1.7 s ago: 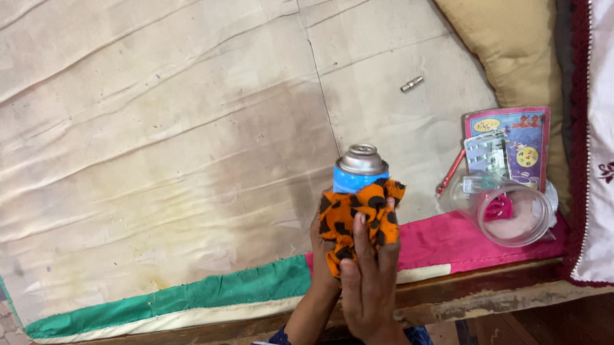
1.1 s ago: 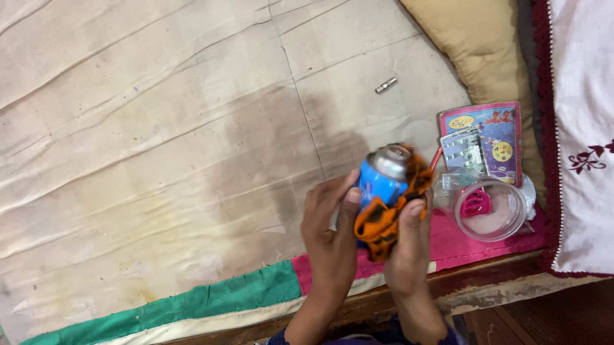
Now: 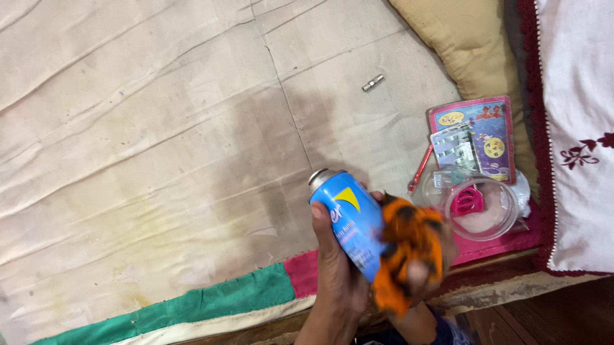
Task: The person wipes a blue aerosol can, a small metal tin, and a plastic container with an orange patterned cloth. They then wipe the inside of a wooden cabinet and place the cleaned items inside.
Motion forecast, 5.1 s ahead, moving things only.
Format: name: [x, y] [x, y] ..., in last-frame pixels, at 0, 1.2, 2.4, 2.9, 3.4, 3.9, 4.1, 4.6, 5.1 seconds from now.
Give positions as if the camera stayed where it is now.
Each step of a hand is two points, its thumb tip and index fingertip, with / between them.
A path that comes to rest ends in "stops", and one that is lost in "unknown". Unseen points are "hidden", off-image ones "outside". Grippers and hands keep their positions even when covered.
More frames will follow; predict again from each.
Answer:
blue aerosol can: [350, 222] [321, 202] [363, 212] [345, 164] [332, 146] stops
orange cloth with black spots: [408, 251] [375, 228] [425, 231] [399, 208] [453, 174] [453, 174] [453, 174] [381, 178] [368, 227]
clear plastic container of clips: [473, 204] [473, 204] [473, 204] [473, 204] [473, 204] [474, 123] [410, 94] stops
pink-edged cartoon booklet: [473, 140] [473, 140] [473, 140] [473, 140] [473, 140] [443, 176] [433, 189] [330, 217] [278, 200]
small flat metal tin: [456, 150] [456, 150] [456, 150] [456, 150] [456, 150] [447, 187] [444, 200] [331, 223] [311, 217]
left hand: [309, 208]/[360, 191] [306, 182]/[337, 181] [383, 226]/[373, 161] [378, 172]/[341, 137] [402, 174]/[393, 156] [436, 151]/[438, 138] [420, 187]/[408, 195] [307, 219]/[306, 215] [241, 190]/[245, 193]
right hand: [416, 246]/[405, 218] [375, 237]/[357, 218] [381, 240]/[372, 223] [372, 207]/[385, 182] [440, 221]/[490, 170] [470, 167]/[542, 85] [403, 119]/[422, 49] [384, 204]/[388, 170] [389, 237]/[386, 212]

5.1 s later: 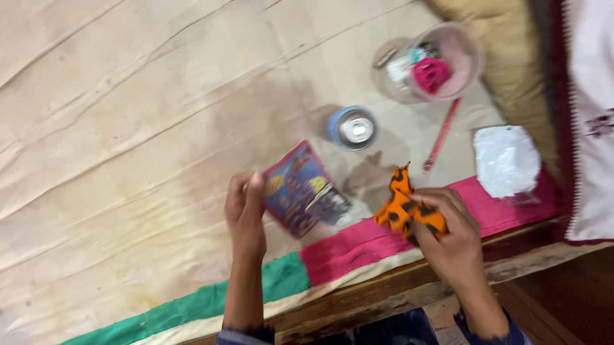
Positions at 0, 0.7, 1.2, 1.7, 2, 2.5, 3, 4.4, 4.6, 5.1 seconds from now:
orange cloth with black spots: [408, 211] [275, 167] [282, 169] [273, 160] [290, 189] [253, 231] [249, 164] [387, 228] [383, 241] [378, 253]
pink-edged cartoon booklet: [298, 189] [282, 156] [282, 159] [272, 182] [253, 184] [265, 193] [279, 174] [308, 175] stops
small flat metal tin: [331, 205] [335, 220] [335, 220] [335, 220] [335, 220] [335, 220] [335, 220] [361, 227] [357, 228] [367, 227]
left hand: [256, 180]/[260, 183] [244, 145]/[259, 140] [242, 140]/[259, 138] [255, 162]/[258, 153] [230, 164]/[234, 155] [228, 189]/[264, 172] [232, 187]/[260, 164] [361, 231]/[361, 218] [349, 214]/[349, 203] [360, 210]/[367, 189]
right hand: [417, 220]/[414, 195] [275, 197]/[278, 169] [278, 200]/[279, 172] [291, 176]/[297, 146] [283, 190]/[291, 168] [251, 236]/[270, 195] [241, 193]/[253, 158] [393, 222]/[385, 218] [386, 239]/[382, 223] [389, 242]/[377, 232]

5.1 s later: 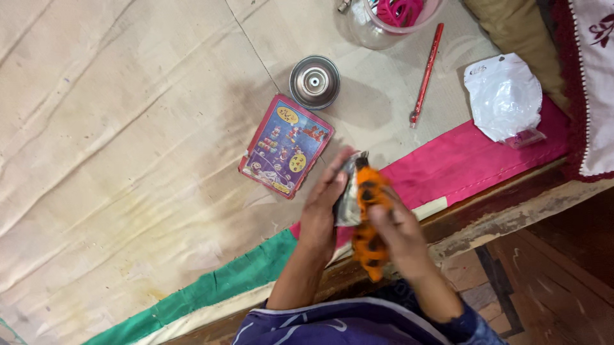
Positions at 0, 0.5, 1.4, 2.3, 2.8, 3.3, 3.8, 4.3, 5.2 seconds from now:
orange cloth with black spots: [370, 218] [335, 203] [400, 148] [400, 148] [400, 148] [400, 148] [400, 148] [400, 148] hidden
pink-edged cartoon booklet: [286, 147] [286, 147] [286, 147] [300, 159] [324, 173] [331, 195] outside outside outside
small flat metal tin: [349, 192] [327, 180] [363, 156] [335, 159] [323, 165] [330, 187] outside outside outside
left hand: [337, 173]/[346, 151] [301, 163]/[358, 143] [333, 175]/[328, 151] [289, 156]/[282, 147] [320, 176]/[321, 171] [329, 199]/[326, 189] outside/[376, 313] outside outside
right hand: [375, 204]/[364, 196] [355, 211]/[341, 182] [377, 161]/[386, 129] [360, 172]/[345, 168] [337, 194]/[335, 195] [367, 195]/[365, 180] outside outside outside

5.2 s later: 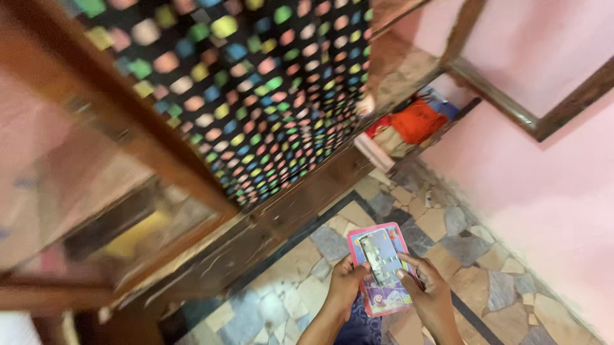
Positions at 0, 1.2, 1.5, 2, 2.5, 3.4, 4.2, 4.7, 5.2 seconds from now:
pink-edged cartoon booklet: [384, 269] [442, 96] [437, 100] [436, 99] [433, 99] [435, 96] [433, 95] [440, 90] hidden
small flat metal tin: [382, 257] [438, 96] [435, 97] [434, 101] [432, 102] [437, 105] [432, 107] hidden hidden
left hand: [367, 265]/[372, 258] [431, 110]/[429, 108] [425, 110]/[422, 111] [431, 114]/[426, 118] [419, 109]/[416, 99] [428, 111]/[427, 103] [417, 110]/[417, 99] [430, 143]/[413, 135] [364, 239]/[351, 233]
right hand: [397, 275]/[398, 257] [461, 105]/[462, 92] [455, 95]/[453, 90] [452, 101]/[449, 99] [442, 111]/[443, 100] [445, 106]/[441, 100] [442, 104]/[437, 98] [436, 114]/[429, 109] [380, 177]/[371, 177]

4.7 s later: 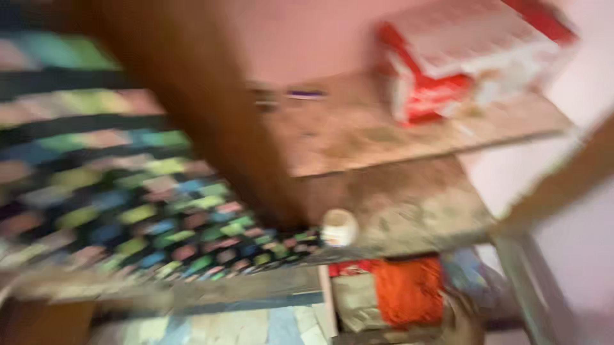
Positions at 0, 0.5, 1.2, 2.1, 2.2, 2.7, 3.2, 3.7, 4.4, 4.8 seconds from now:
left hand: outside/[382, 317] outside outside outside outside outside outside outside outside outside
right hand: [442, 305]/[435, 290] outside outside outside outside outside outside outside outside outside

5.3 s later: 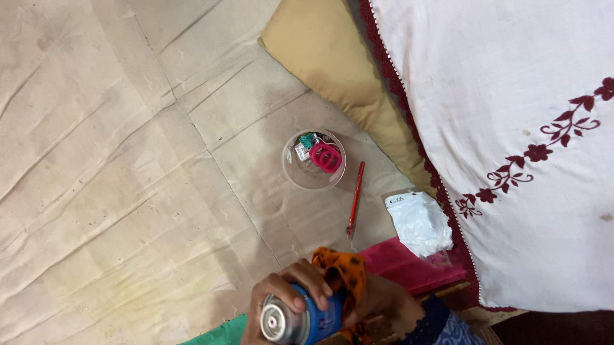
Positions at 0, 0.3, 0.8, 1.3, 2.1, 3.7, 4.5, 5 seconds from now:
blue aerosol can: [302, 313] [332, 301] [331, 316] [270, 336] outside outside hidden hidden
orange cloth with black spots: [342, 275] [339, 241] [353, 243] [349, 295] hidden hidden hidden hidden
left hand: [295, 338]/[300, 293] [372, 337]/[352, 308] outside/[339, 326] outside/[243, 313] outside outside outside outside
right hand: [345, 323]/[311, 284] [358, 258]/[327, 273] [342, 261]/[334, 257] [334, 322]/[370, 300] outside outside outside outside

